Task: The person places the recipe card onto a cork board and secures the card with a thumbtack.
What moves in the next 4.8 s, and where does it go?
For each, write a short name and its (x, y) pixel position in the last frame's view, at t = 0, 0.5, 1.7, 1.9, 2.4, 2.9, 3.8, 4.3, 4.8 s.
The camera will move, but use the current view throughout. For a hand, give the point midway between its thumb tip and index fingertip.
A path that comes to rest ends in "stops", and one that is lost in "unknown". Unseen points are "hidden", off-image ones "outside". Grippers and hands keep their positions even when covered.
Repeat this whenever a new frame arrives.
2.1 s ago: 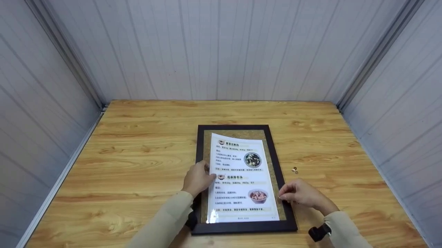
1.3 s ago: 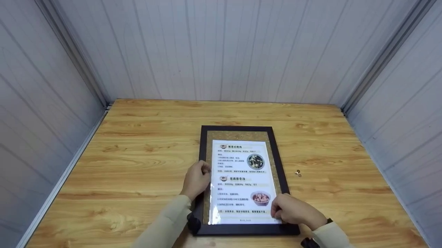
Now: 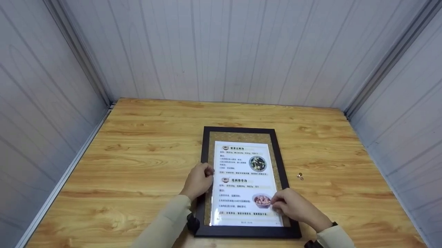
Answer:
metal thumbtack: (272, 205) (273, 213) (273, 215) (273, 215) (273, 215) (273, 214) (273, 215) hidden hidden

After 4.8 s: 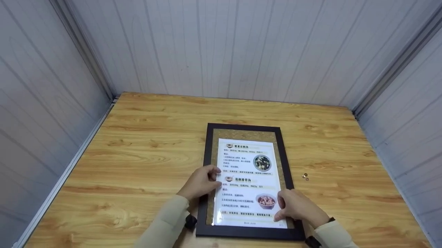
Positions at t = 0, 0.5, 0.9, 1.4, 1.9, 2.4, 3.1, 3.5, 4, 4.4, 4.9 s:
right hand: (276, 213) (276, 214) (278, 214) (277, 213) (277, 213) (277, 212) (278, 213) (278, 214) (277, 214) (277, 215) (278, 203)

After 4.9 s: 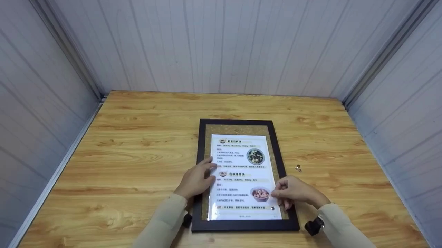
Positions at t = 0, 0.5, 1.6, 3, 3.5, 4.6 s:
metal thumbtack: (299, 170) (299, 170) (297, 171) (263, 171) (250, 180) (222, 206)
right hand: (272, 195) (300, 167) (292, 170) (262, 170) (248, 179) (219, 206)

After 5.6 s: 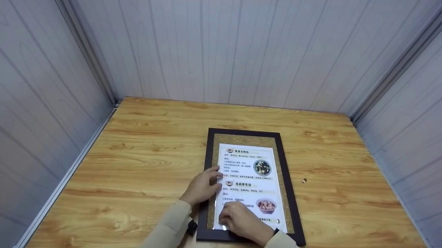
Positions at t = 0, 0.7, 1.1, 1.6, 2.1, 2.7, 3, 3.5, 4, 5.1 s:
metal thumbtack: (305, 180) (305, 180) (305, 180) (305, 180) (305, 180) (305, 180) (305, 180) (305, 180) (304, 181) (296, 164)
right hand: (218, 222) (218, 222) (218, 222) (217, 229) (222, 223) (286, 177) (309, 172) (305, 177) (303, 179) (294, 164)

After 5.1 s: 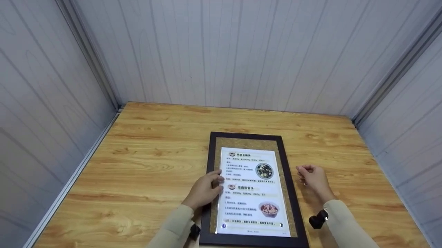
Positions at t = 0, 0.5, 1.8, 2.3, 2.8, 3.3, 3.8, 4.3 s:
metal thumbtack: (298, 167) (284, 162) (272, 157) stops
right hand: (296, 167) (284, 162) (270, 155) stops

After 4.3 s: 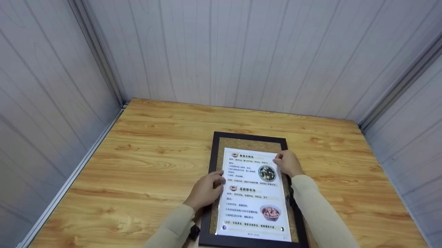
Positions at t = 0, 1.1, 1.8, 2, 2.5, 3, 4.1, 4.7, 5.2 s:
metal thumbtack: hidden hidden (309, 189) (308, 189) (304, 180) (289, 167) (248, 150) (233, 153) (231, 155)
right hand: (273, 160) (277, 160) (306, 188) (305, 188) (303, 181) (287, 165) (246, 149) (230, 151) (229, 153)

